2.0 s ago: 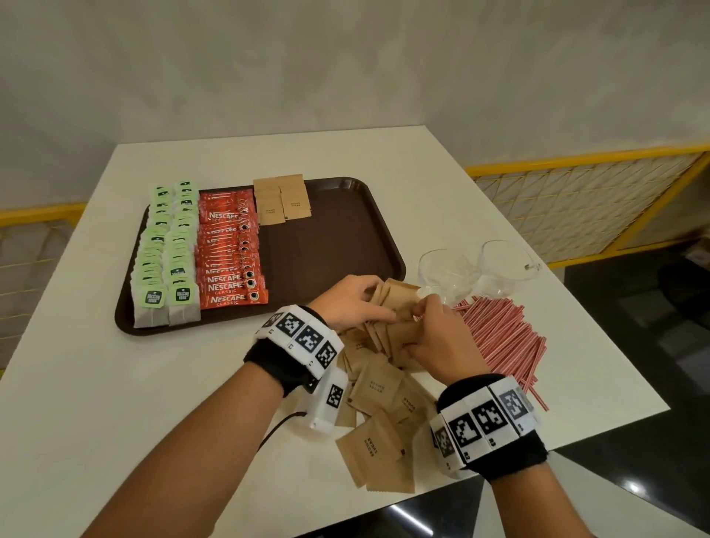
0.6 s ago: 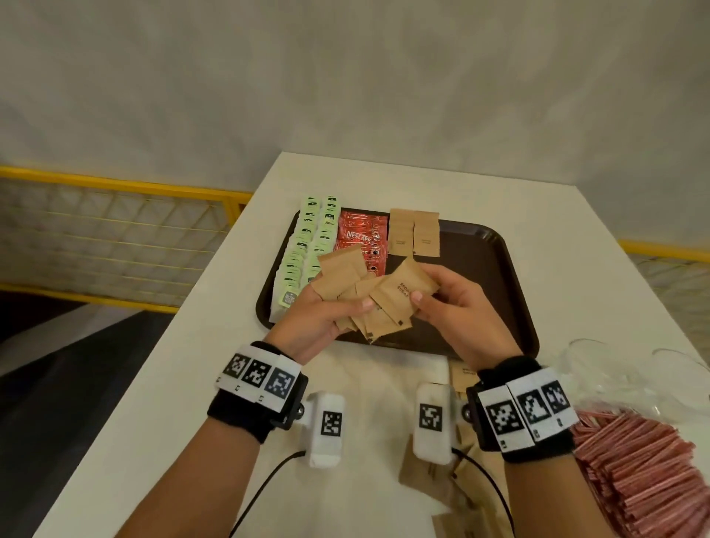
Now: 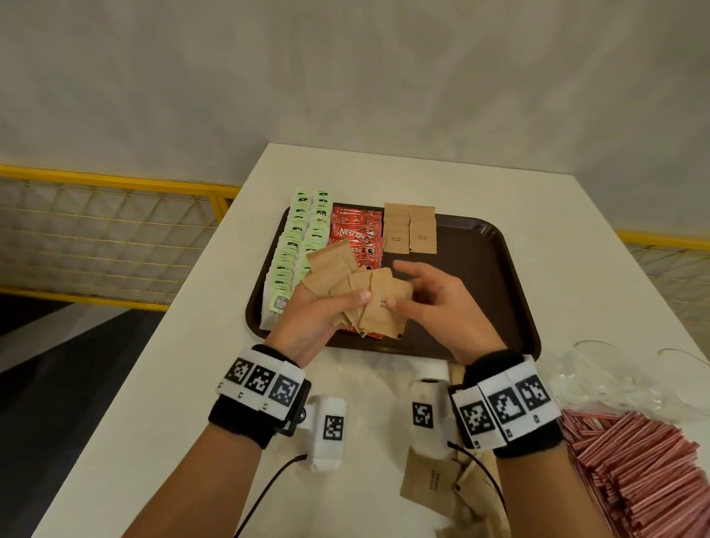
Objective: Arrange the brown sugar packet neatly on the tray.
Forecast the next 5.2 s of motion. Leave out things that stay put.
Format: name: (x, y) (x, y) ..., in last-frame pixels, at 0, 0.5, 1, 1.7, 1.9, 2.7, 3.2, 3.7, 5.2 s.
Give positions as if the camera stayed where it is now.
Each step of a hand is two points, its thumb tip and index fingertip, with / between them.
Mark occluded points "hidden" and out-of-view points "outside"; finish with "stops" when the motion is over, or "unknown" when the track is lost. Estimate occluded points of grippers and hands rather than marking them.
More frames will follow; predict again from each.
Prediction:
bunch of brown sugar packets: (349, 291) (337, 264) (309, 262) (319, 266) (322, 264) (336, 249) (331, 250) (343, 258) (346, 248)
brown sugar packet: (386, 304) (381, 279) (408, 244) (432, 239) (425, 243) (420, 230) hidden hidden hidden
brown sugar packet: hidden hidden hidden hidden hidden (364, 261) (411, 246) (396, 251) (409, 252)
left hand: (367, 294)/(366, 259) (360, 271)/(358, 243) (324, 263)/(315, 234) (333, 265)/(326, 241) (336, 263)/(330, 240) (348, 234)/(359, 232) (345, 251)/(338, 230) (347, 247)/(348, 238) (360, 252)/(355, 233)
right hand: (388, 297)/(386, 265) (378, 279)/(372, 270) (405, 246)/(417, 241) (442, 235)/(439, 224) (431, 248)/(434, 230) (357, 270)/(360, 257) (413, 239)/(413, 240) (397, 250)/(411, 248) (430, 250)/(439, 252)

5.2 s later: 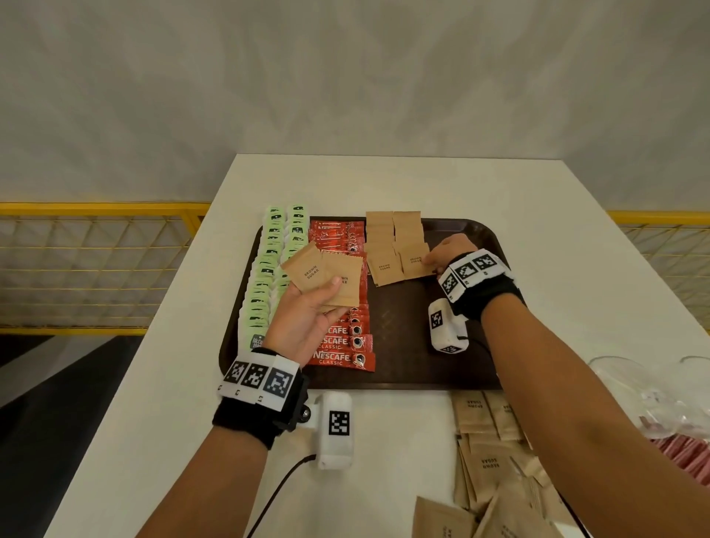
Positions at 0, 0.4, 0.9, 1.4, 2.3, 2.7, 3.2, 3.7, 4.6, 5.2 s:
brown sugar packet: (397, 264) (385, 267) (381, 267) (382, 264) (383, 267) hidden hidden hidden hidden hidden
brown sugar packet: hidden hidden hidden hidden (407, 241) (394, 266) (398, 267) (425, 257) (386, 275) (417, 269)
left hand: (340, 279)/(334, 256) (335, 276)/(329, 253) (336, 279)/(329, 256) (343, 278)/(339, 258) (344, 262)/(349, 253) (330, 264)/(334, 253) (324, 265)/(328, 252) (338, 275)/(341, 264) (347, 279)/(346, 263) (344, 279)/(341, 263)
right hand: (419, 261)/(429, 262) (401, 272)/(410, 269) (382, 284)/(395, 270) (375, 247)/(386, 247) (402, 240)/(397, 233) (396, 267)/(400, 262) (398, 267)/(404, 261) (426, 261)/(428, 251) (385, 295)/(392, 266) (414, 292)/(432, 257)

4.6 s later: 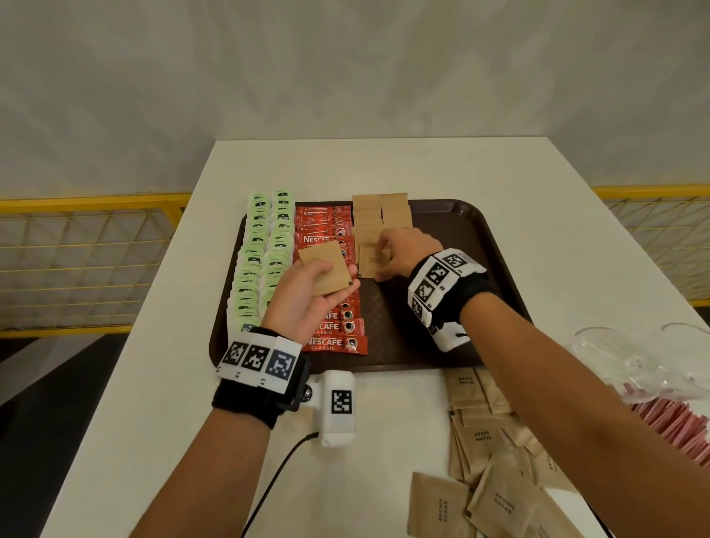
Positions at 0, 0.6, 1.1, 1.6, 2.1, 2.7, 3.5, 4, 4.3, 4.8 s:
bunch of brown sugar packets: (325, 266) (321, 267) (335, 266) (375, 247) (379, 266) (372, 265) (374, 273) stops
brown sugar packet: (375, 258) (406, 251) (401, 251) hidden hidden hidden (404, 257) stops
bunch of brown sugar packets: hidden hidden hidden hidden hidden hidden (508, 508) (476, 490) (462, 509) (452, 476)
left hand: (335, 263)/(333, 247) (332, 263)/(328, 247) (339, 264)/(337, 249) (363, 255)/(350, 237) (393, 370)/(401, 349) (392, 367)/(401, 353) outside/(451, 461) (438, 499)/(442, 478) (419, 454)/(449, 452) (422, 437)/(433, 427)
right hand: (375, 278)/(380, 249) (403, 274)/(420, 239) (402, 273)/(415, 241) (384, 253)/(387, 247) (390, 275)/(392, 271) (376, 274)/(388, 264) outside/(516, 451) outside/(500, 465) (476, 533)/(493, 471) (486, 486)/(488, 461)

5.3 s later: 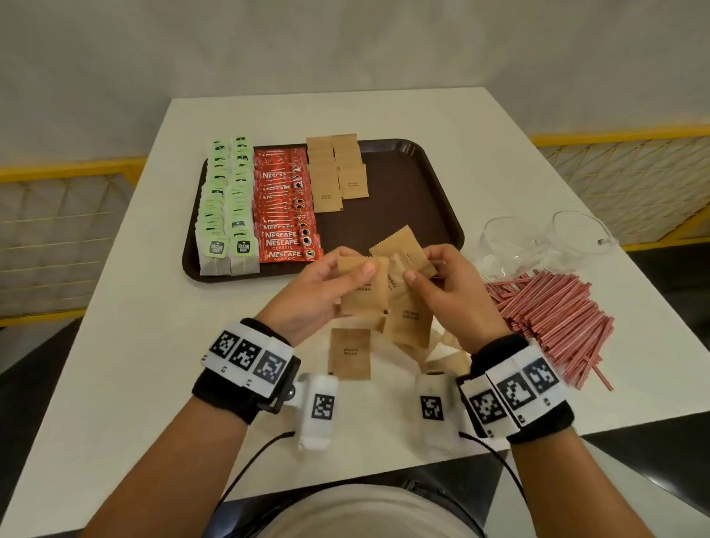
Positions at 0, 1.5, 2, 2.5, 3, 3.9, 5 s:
bunch of brown sugar packets: (386, 284) (284, 276) (264, 304) (302, 314) (309, 313) (311, 310) (282, 250)
brown sugar packet: (349, 353) (349, 353) (326, 328) hidden hidden hidden hidden
left hand: (371, 268)/(368, 269) (287, 245)/(288, 222) (241, 246)/(268, 274) (303, 265)/(322, 262) (319, 293)/(317, 269) (301, 271)/(327, 265) (301, 239)/(281, 204)
right hand: (404, 268)/(411, 257) (325, 305)/(324, 267) (336, 318)/(317, 296) (383, 362)/(378, 298) (390, 319)/(375, 296) (309, 327)/(306, 286) (321, 219)/(320, 215)

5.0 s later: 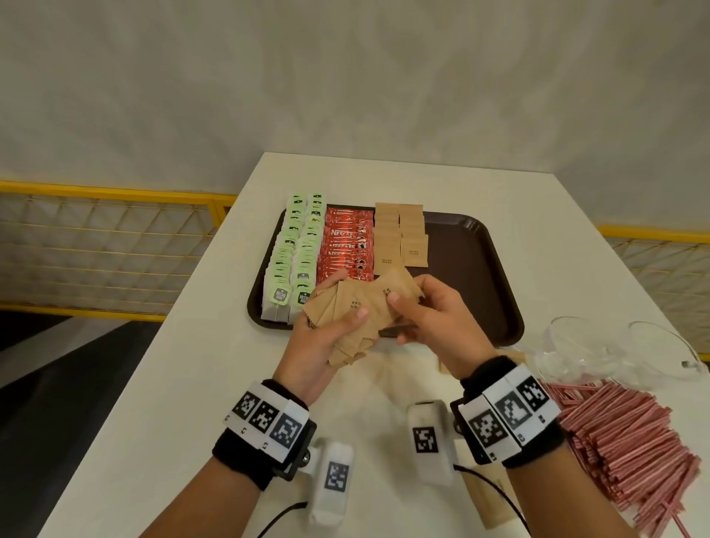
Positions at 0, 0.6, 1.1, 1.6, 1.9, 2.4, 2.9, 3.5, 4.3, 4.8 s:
bunch of brown sugar packets: (346, 316) (334, 285) (316, 280) (331, 280) (338, 274) (340, 274) (337, 270) (350, 275) (349, 280) (317, 283)
brown sugar packet: (397, 291) (405, 274) (420, 257) (417, 262) (416, 259) hidden hidden hidden hidden hidden
brown sugar packet: hidden hidden hidden hidden hidden (393, 241) (380, 253) (381, 266) (376, 260) (402, 265)
left hand: (367, 310)/(352, 272) (349, 274)/(340, 245) (323, 260)/(315, 242) (338, 273)/(331, 246) (349, 274)/(335, 240) (357, 275)/(343, 234) (354, 266)/(338, 233) (366, 270)/(352, 238) (367, 265)/(354, 247) (334, 263)/(324, 251)
right hand: (388, 294)/(387, 289) (409, 261)/(409, 261) (428, 260)/(430, 259) (417, 266)/(428, 262) (424, 231)/(427, 233) (391, 239)/(387, 229) (385, 258)/(386, 237) (374, 262)/(364, 237) (375, 261)/(361, 250) (394, 260)/(402, 253)

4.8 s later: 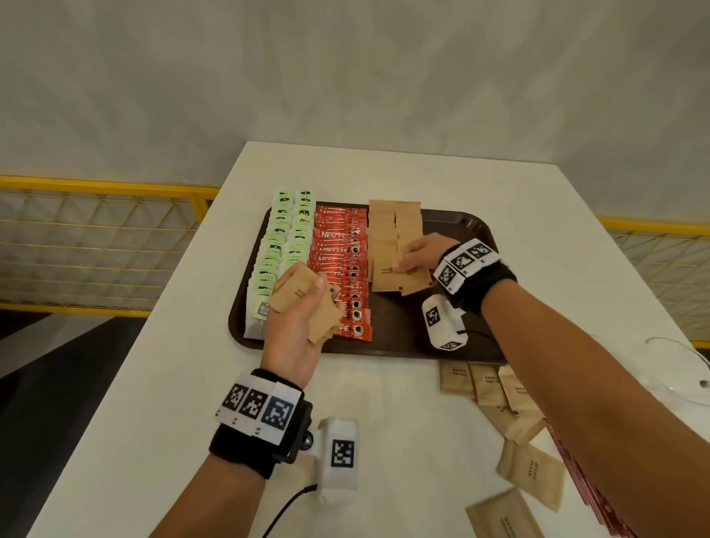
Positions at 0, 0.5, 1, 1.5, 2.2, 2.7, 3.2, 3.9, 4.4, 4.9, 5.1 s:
bunch of brown sugar packets: (305, 301) (299, 301) (315, 303) (342, 300) (343, 305) (331, 303) (339, 298) (313, 309) (310, 311) (329, 308) (329, 310)
brown sugar packet: (399, 273) (413, 267) (414, 272) (415, 275) hidden hidden hidden hidden hidden hidden hidden
brown sugar packet: hidden hidden hidden hidden (401, 265) (384, 282) (397, 284) (414, 276) (395, 272) (419, 279) (416, 276)
left hand: (324, 279)/(313, 263) (315, 278)/(304, 261) (327, 287)/(321, 264) (357, 300)/(348, 267) (359, 306)/(349, 268) (353, 292)/(343, 261) (358, 298)/(343, 272) (333, 289)/(318, 266) (330, 292)/(314, 269) (332, 286)/(331, 268) (331, 289)/(329, 271)
right hand: (390, 268)/(399, 258) (395, 266)/(409, 260) (412, 270)/(414, 261) (365, 245)/(373, 248) (399, 265)/(395, 246) (385, 285)/(390, 271) (388, 291)/(388, 248) (412, 269)/(415, 250) (392, 268)/(392, 252) (415, 274)/(419, 265) (413, 272)/(418, 265)

